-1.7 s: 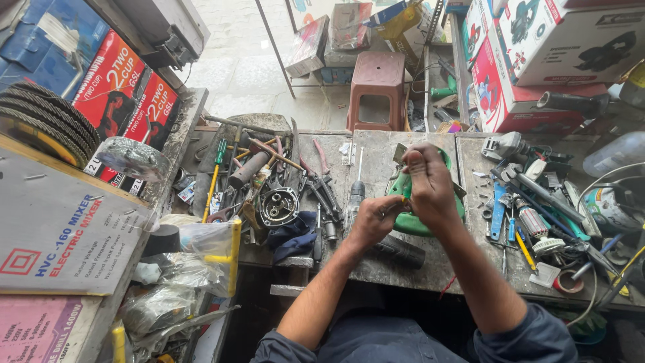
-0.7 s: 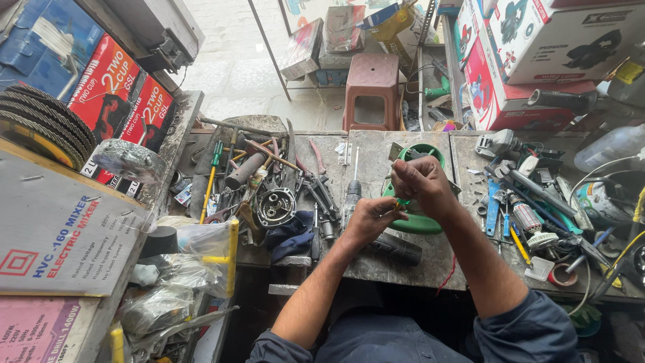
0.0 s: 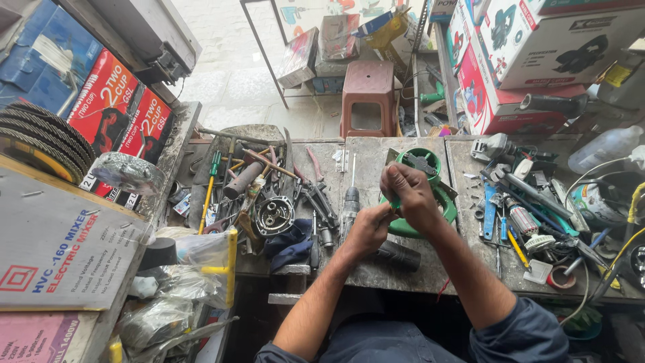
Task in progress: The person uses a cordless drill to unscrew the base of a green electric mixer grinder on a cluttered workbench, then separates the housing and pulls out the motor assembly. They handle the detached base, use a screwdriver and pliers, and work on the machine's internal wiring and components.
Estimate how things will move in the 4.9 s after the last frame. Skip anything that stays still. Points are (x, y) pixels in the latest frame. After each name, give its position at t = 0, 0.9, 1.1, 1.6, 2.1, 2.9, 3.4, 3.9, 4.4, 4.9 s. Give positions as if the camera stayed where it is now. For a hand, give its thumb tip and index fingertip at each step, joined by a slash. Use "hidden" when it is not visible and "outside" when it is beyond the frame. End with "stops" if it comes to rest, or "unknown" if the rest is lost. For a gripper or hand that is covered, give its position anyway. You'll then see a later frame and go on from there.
green and yellow screwdriver: (396, 204) (393, 201) (399, 202) (392, 199) (396, 195) (381, 185) (332, 191) (333, 207) (337, 220) (337, 220)
left hand: (395, 214)/(395, 212) (399, 211)/(393, 204) (402, 215)/(398, 210) (401, 212)/(395, 206) (400, 212)/(399, 203) (394, 197)/(385, 204) (331, 201)/(328, 197) (327, 220)/(324, 216) (385, 223)/(370, 209) (398, 198)/(402, 199)
right hand: (392, 167)/(392, 187) (391, 173)/(387, 173) (393, 164)/(388, 176) (392, 183)/(384, 175) (396, 187)/(385, 165) (444, 179)/(445, 159) (396, 235)/(402, 213) stops

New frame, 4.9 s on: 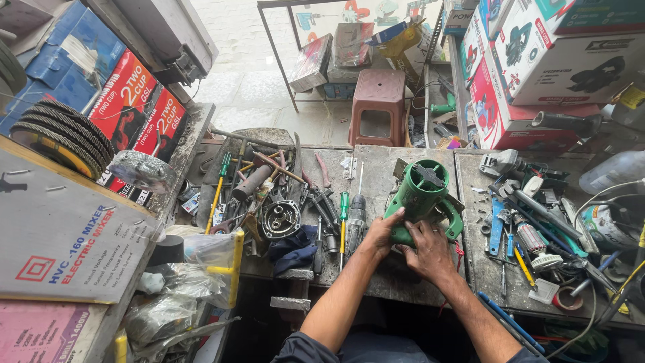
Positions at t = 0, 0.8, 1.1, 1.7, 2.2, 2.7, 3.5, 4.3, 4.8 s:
green electric cutter body: (422, 198) (435, 193) (433, 209) (432, 208) (430, 207) (431, 209) (428, 212) (432, 215) (432, 215)
left hand: (405, 208)/(409, 209) (430, 192)/(406, 182) (437, 196)/(407, 186) (425, 213)/(414, 212) (423, 210)/(409, 209) (415, 209)/(405, 210) (417, 206)/(415, 179) (417, 192)/(415, 187) (419, 189)/(415, 188)
right hand: (402, 249)/(408, 223) (417, 218)/(426, 197) (425, 215)/(426, 201) (420, 221)/(422, 204) (419, 220)/(417, 210) (410, 221)/(417, 209) (425, 217)/(441, 194) (423, 200)/(421, 186) (428, 198)/(427, 186)

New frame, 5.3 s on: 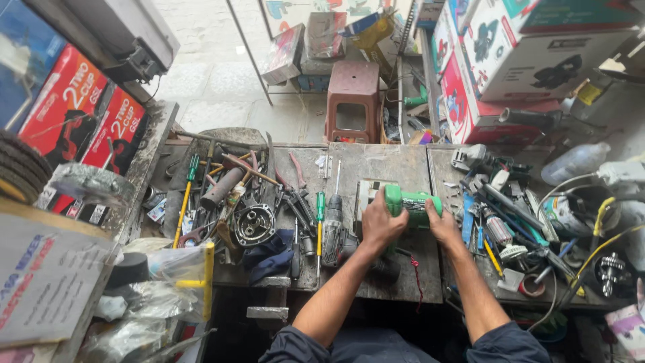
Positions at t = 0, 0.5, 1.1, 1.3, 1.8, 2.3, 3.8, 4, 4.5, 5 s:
green electric cutter body: (407, 207) (400, 194) (390, 205) (394, 212) (398, 202) stops
green plastic handle cover: (391, 202) hidden hidden hidden hidden (383, 207) (375, 203) stops
left hand: (405, 209)/(386, 189) (383, 219)/(377, 202) (381, 230)/(384, 220) (382, 234)/(383, 222) (380, 228)/(379, 211) (401, 216)/(392, 194) (376, 213)/(372, 209) stops
right hand: (426, 196)/(423, 202) (414, 184)/(431, 163) (393, 204)/(406, 175) (399, 217)/(417, 189) (416, 196)/(429, 173) (431, 194)/(419, 187) (375, 230)/(383, 224) (375, 232)/(384, 228) (408, 205)/(413, 188) (388, 182)/(385, 180)

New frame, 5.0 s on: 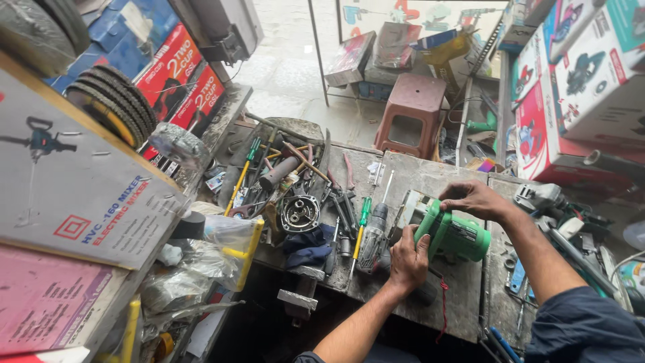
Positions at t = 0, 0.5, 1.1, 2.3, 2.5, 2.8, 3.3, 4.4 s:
green electric cutter body: (448, 231) (448, 237) (434, 236) (433, 235) (434, 235) (441, 218) (454, 227) (453, 225)
green plastic handle cover: (426, 222) (418, 212) (397, 201) (345, 219) stops
left hand: (426, 233)/(418, 226) (419, 225)/(414, 226) (392, 215)/(390, 211) (424, 211)/(400, 201) (436, 218)/(405, 192) (446, 209)/(428, 158) (468, 236)/(484, 181) (480, 233)/(485, 183)
right hand: (441, 204)/(438, 202) (426, 197)/(440, 202) (452, 205)/(448, 210) (438, 219)/(445, 229) (447, 226)/(451, 236) (469, 232)/(457, 232) (471, 261)/(454, 250) (471, 261)/(479, 246)

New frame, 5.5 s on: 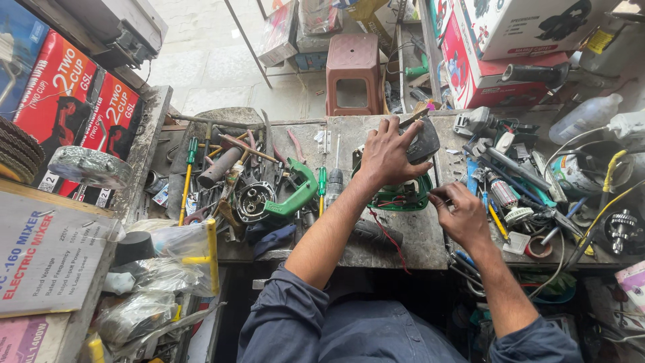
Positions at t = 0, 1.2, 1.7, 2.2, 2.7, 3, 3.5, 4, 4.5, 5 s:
teal-handled pliers: (532, 192) (532, 192) (532, 192) (532, 192) (532, 192) (532, 192) (532, 192) (532, 192) (537, 196) (596, 192)
left hand: (428, 168)/(418, 120) (432, 160)/(417, 126) (430, 195)/(427, 187) (425, 201)/(425, 193) (424, 203)/(423, 197) stops
right hand: (431, 198)/(433, 193) (437, 200)/(434, 196) (434, 206)/(434, 194) (434, 208)/(430, 195) (453, 209)/(451, 201) (448, 207)/(445, 200) (457, 222)/(454, 215) (553, 211)/(559, 204) (558, 223)/(565, 213) (626, 189)/(624, 197)

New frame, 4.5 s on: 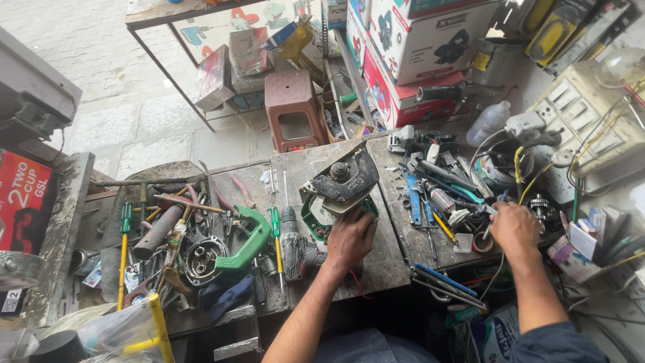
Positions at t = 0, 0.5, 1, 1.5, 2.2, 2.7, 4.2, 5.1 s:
teal-handled pliers: (468, 196) (505, 188) (433, 254) (422, 245) (393, 234) (391, 233) (392, 239) (388, 236)
right hand: (491, 215)/(494, 205) (529, 179)/(530, 186) (431, 216)/(423, 229) (409, 261)/(406, 248) (393, 252)/(390, 235) (390, 254)/(385, 239) (389, 253)/(379, 232) (376, 234)/(379, 248)

